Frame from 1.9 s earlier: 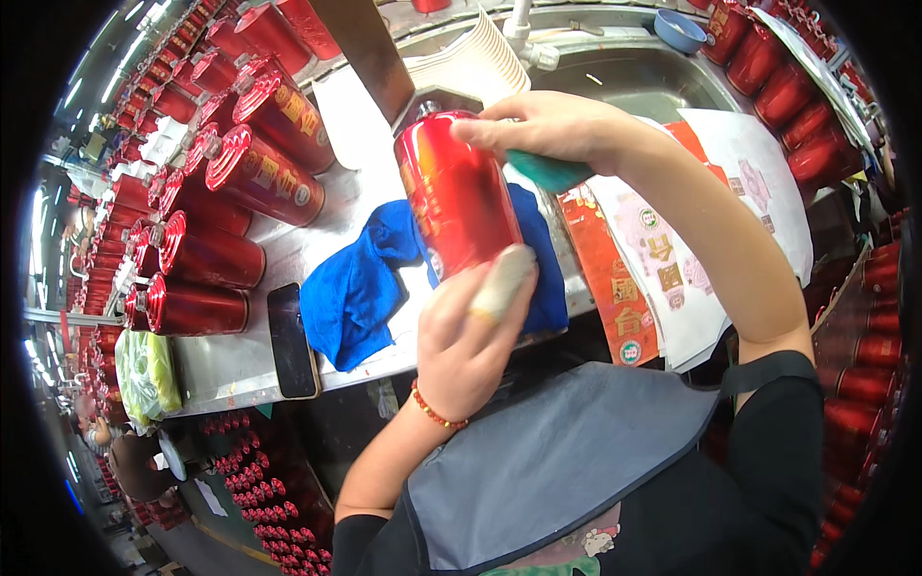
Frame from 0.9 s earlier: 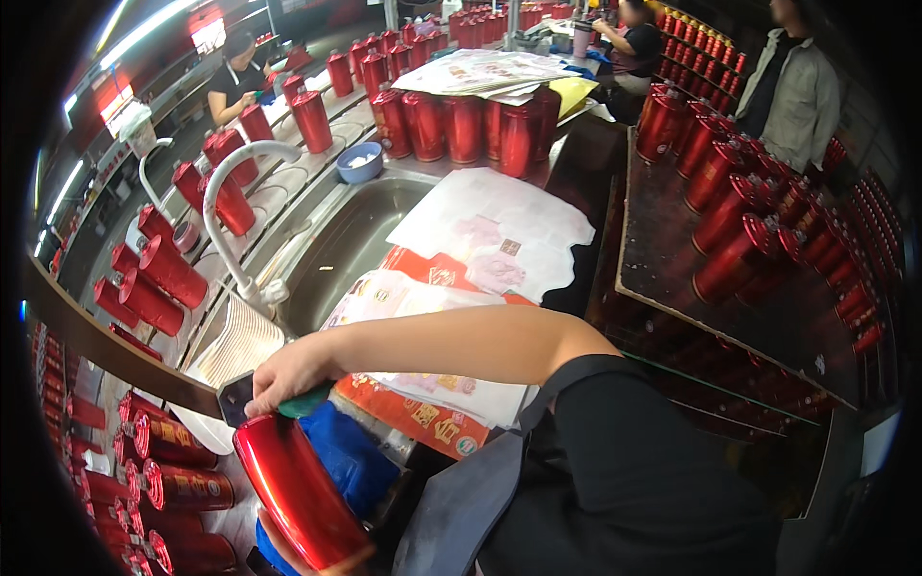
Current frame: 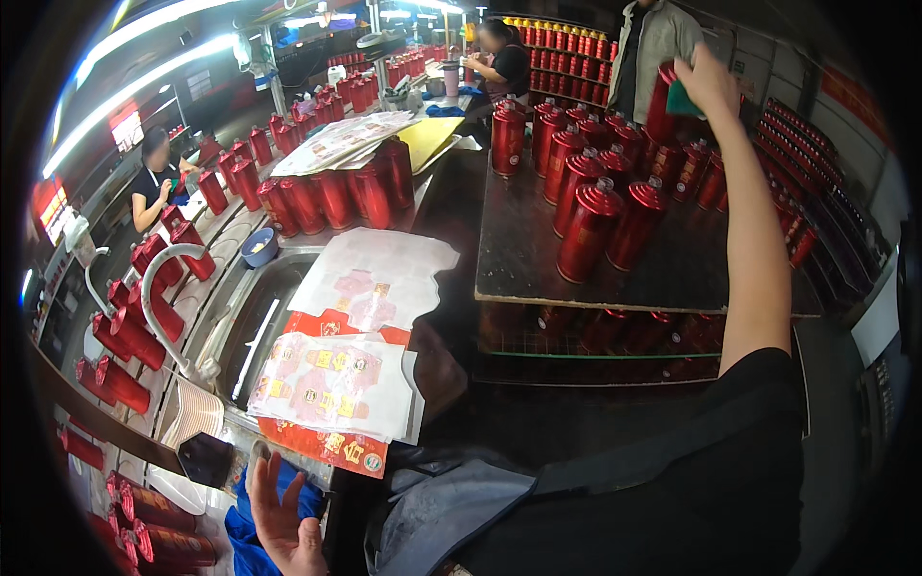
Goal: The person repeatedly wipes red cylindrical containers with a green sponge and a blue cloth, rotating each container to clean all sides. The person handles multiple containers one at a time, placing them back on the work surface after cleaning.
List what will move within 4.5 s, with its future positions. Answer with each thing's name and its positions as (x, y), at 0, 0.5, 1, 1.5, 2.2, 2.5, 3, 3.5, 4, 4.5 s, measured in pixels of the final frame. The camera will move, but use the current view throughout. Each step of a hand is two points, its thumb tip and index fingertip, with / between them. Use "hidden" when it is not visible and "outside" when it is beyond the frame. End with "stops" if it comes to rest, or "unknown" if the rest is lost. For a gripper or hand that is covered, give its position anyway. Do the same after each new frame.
red bottle: (664, 105) (640, 169) hidden hidden hidden hidden hidden hidden hidden hidden
red bottle: hidden hidden hidden hidden (215, 241) (232, 225) (272, 250) (276, 502) (252, 484) (255, 487)
green squeegee: (681, 101) (653, 175) (434, 41) hidden hidden hidden (305, 192) (269, 417) (278, 433) (321, 307)
left hand: (311, 522)/(256, 464) (257, 516)/(236, 484) (288, 536)/(275, 518) (337, 575)/(304, 575) (344, 546)/(311, 547) (333, 540)/(298, 540) (287, 529)/(239, 510) (248, 494)/(234, 479) (242, 482)/(216, 483) (327, 509)/(233, 507)
right hand: (675, 59)/(693, 58) (636, 156)/(651, 158) (337, 43)/(339, 45) (216, 202)/(218, 187) (209, 209)/(205, 209) (230, 193)/(228, 191) (246, 192)/(248, 185) (233, 442)/(233, 447) (232, 443)/(219, 433) (293, 329)/(297, 324)

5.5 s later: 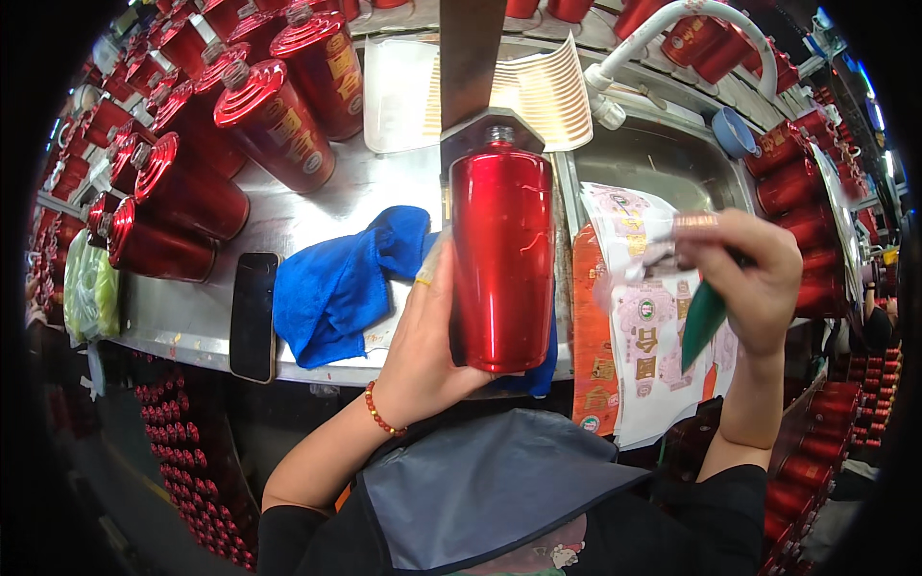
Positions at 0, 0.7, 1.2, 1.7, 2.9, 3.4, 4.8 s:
green squeegee: (705, 317) (580, 294) (579, 274) (566, 265) (609, 379) (596, 373) (579, 368)
gold-lettered decal label: (648, 253) (528, 257) (518, 250) (515, 245) (510, 242) (503, 233) (511, 237)
left hand: (511, 356)/(454, 235) (522, 329)/(449, 221) (508, 315)/(450, 222) (502, 300)/(453, 221) (481, 308)/(454, 236) (475, 294)/(455, 235) (469, 288)/(452, 239)
right hand: (689, 241)/(680, 222) (531, 214)/(529, 195) (531, 184)/(519, 170) (526, 174)/(519, 160) (556, 324)/(543, 261) (545, 314)/(535, 262) (538, 307)/(536, 261)

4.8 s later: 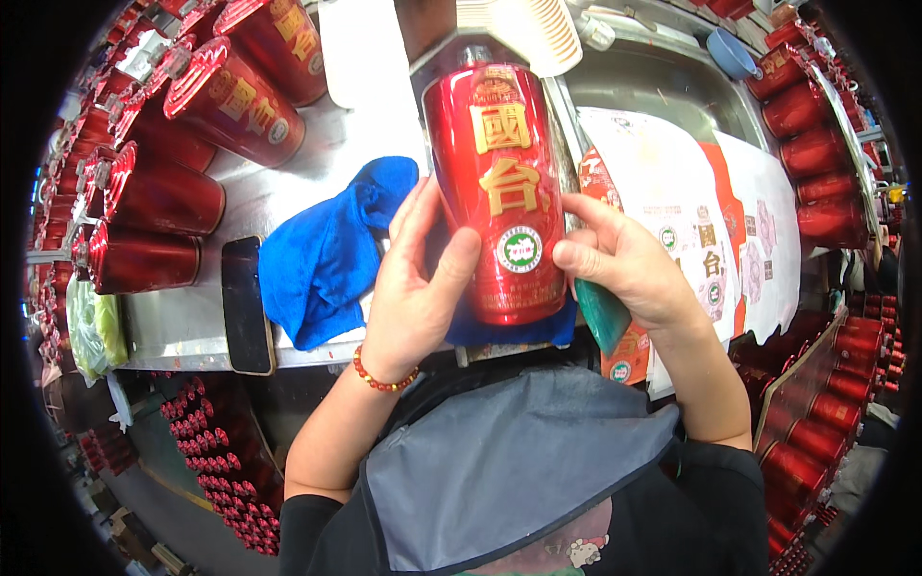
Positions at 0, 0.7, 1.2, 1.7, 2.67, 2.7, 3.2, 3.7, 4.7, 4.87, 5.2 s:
red bottle: (494, 192) (496, 191) (490, 193) (491, 193) (494, 191) (495, 191) (490, 196) (467, 193) (507, 189) stops
green squeegee: (602, 312) (601, 296) (594, 301) (594, 302) (572, 230) (567, 243) (588, 219) (623, 169) (538, 348) (563, 281) (523, 359)
gold-lettered decal label: (507, 173) (508, 179) (503, 177) (502, 177) (500, 174) (501, 174) (491, 181) (442, 179) (547, 173) (550, 168) (559, 168)
left hand: (467, 235)/(442, 185) (496, 93)/(454, 81) (480, 112)/(440, 93) (485, 134)/(436, 95) (537, 337)/(413, 147) (538, 346)/(418, 149) (520, 310)/(426, 155) (500, 311)/(399, 168) (534, 295)/(440, 162) (534, 293)/(444, 167) (528, 291)/(451, 178)
right hand: (548, 247)/(539, 197) (548, 229)/(534, 187) (542, 237)/(536, 193) (540, 243)/(533, 192) (600, 208)/(585, 165) (590, 227)/(577, 181) (604, 211)/(590, 184) (599, 198)/(592, 162) (584, 356)/(549, 331) (588, 339)/(555, 309) (578, 338)/(537, 318)

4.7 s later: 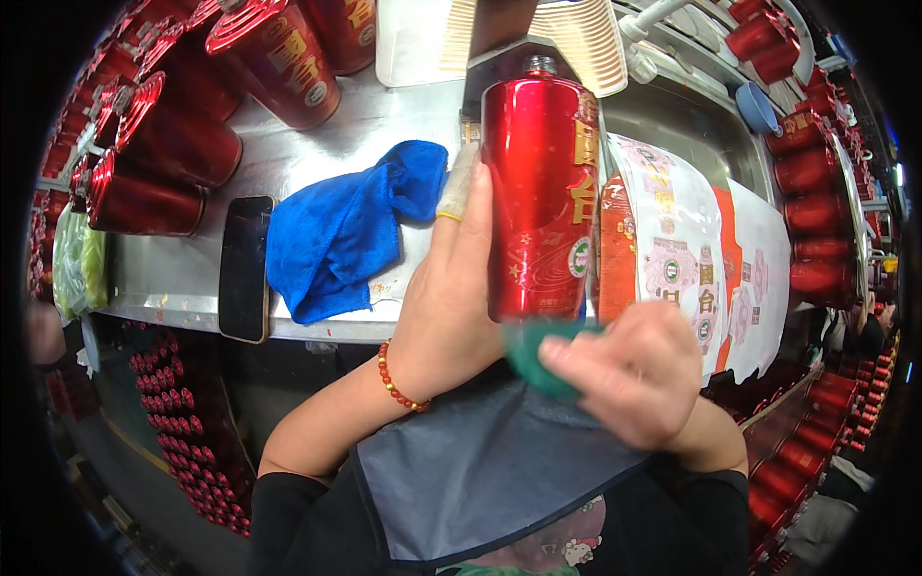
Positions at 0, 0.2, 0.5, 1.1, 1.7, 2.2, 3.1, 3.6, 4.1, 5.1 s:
green squeegee: (547, 353) (582, 293) (533, 362) (592, 125) (652, 107) (633, 174) (615, 216) (611, 213) (617, 224) (631, 135)
gold-lettered decal label: (579, 190) (585, 186) (593, 188) (561, 203) (537, 203) (529, 204) (541, 205) (542, 205) (544, 202) (542, 196)
left hand: (542, 303)/(484, 158) (543, 300)/(488, 165) (539, 298)/(491, 177) (530, 321)/(473, 185) (517, 152)/(470, 89) (481, 123)/(474, 81) (530, 128)/(497, 87) (521, 118)/(499, 82) (545, 140)/(504, 84) (554, 134)/(510, 80)
right hand: (587, 366)/(565, 338) (593, 350)/(574, 318) (586, 349)/(556, 324) (610, 119)/(603, 95) (661, 95)/(650, 64) (638, 118)/(610, 133) (565, 143)/(555, 118) (558, 141)/(554, 121) (566, 167)/(556, 122) (634, 110)/(616, 92)

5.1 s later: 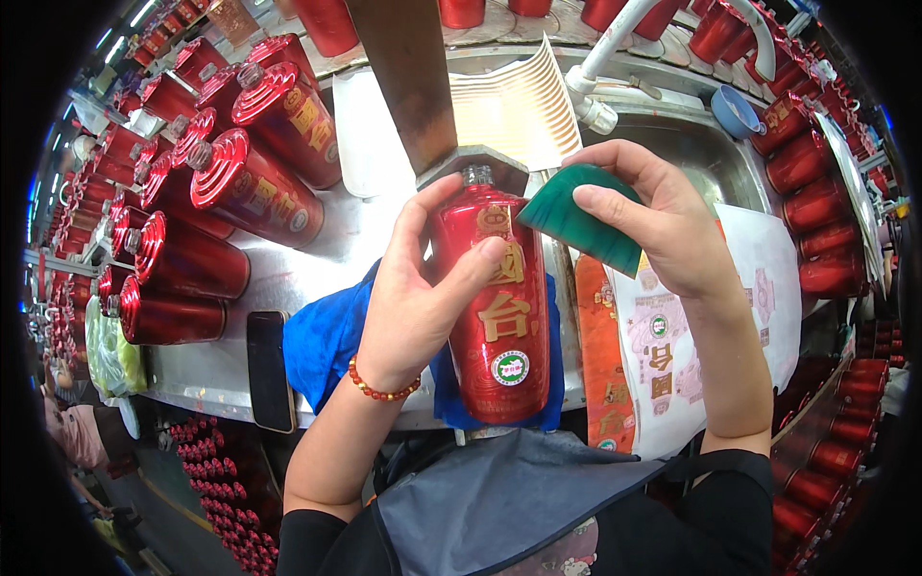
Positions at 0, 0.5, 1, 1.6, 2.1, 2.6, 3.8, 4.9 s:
green squeegee: (583, 216) (565, 204) (593, 304) (577, 302) (580, 301) (590, 296) (543, 199) (575, 253)
left hand: (500, 243)/(461, 183) (489, 236)/(482, 193) (484, 234)/(484, 214) (480, 225)/(472, 193) (476, 219)/(472, 192) (467, 222)/(472, 188) (514, 355)/(426, 242) (485, 261)/(433, 194)
right hand: (580, 192)/(564, 170) (563, 185)/(543, 155) (525, 217)/(522, 222) (505, 229)/(521, 223) (516, 222)/(518, 189) (520, 222)/(517, 186) (552, 189)/(548, 153) (565, 260)/(568, 221)

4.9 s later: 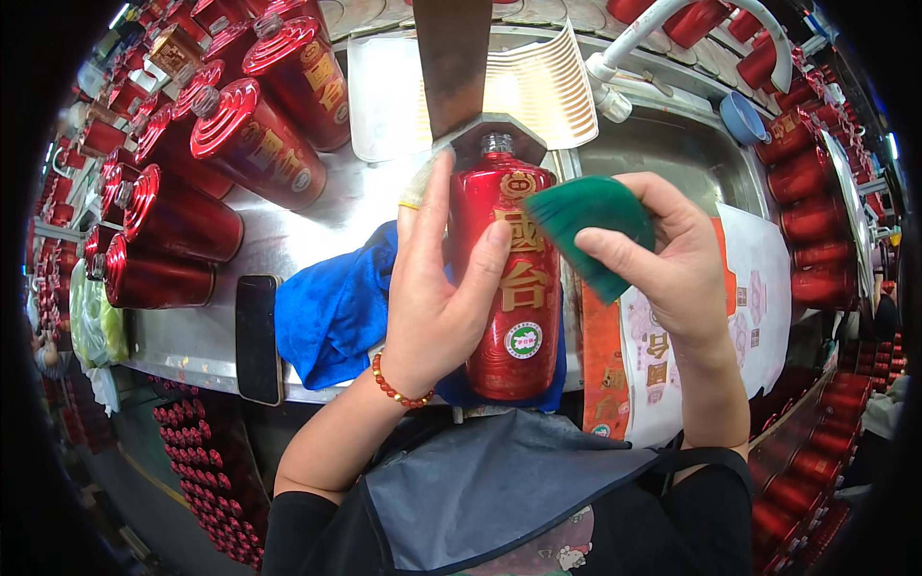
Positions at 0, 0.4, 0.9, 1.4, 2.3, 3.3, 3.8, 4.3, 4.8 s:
green squeegee: (592, 230) (577, 262) (590, 217) (653, 215) (549, 267) (590, 161) (569, 182) (564, 286) (620, 274)
gold-lettered decal label: (523, 272) (513, 267) (519, 264) (532, 268) (539, 268) (530, 265) (526, 264) (526, 251) (518, 243)
left hand: (499, 231)/(449, 161) (453, 244)/(436, 181) (450, 249)/(435, 184) (518, 238)/(469, 144) (541, 413)/(471, 234) unknown
right hand: (583, 235)/(586, 199) (580, 245)/(586, 229) (584, 238)/(588, 193) (633, 231)/(637, 194) (587, 253)/(547, 228) (581, 182)/(579, 139) (564, 191)/(559, 153) (561, 299)/(558, 269) (621, 260)/(617, 243)

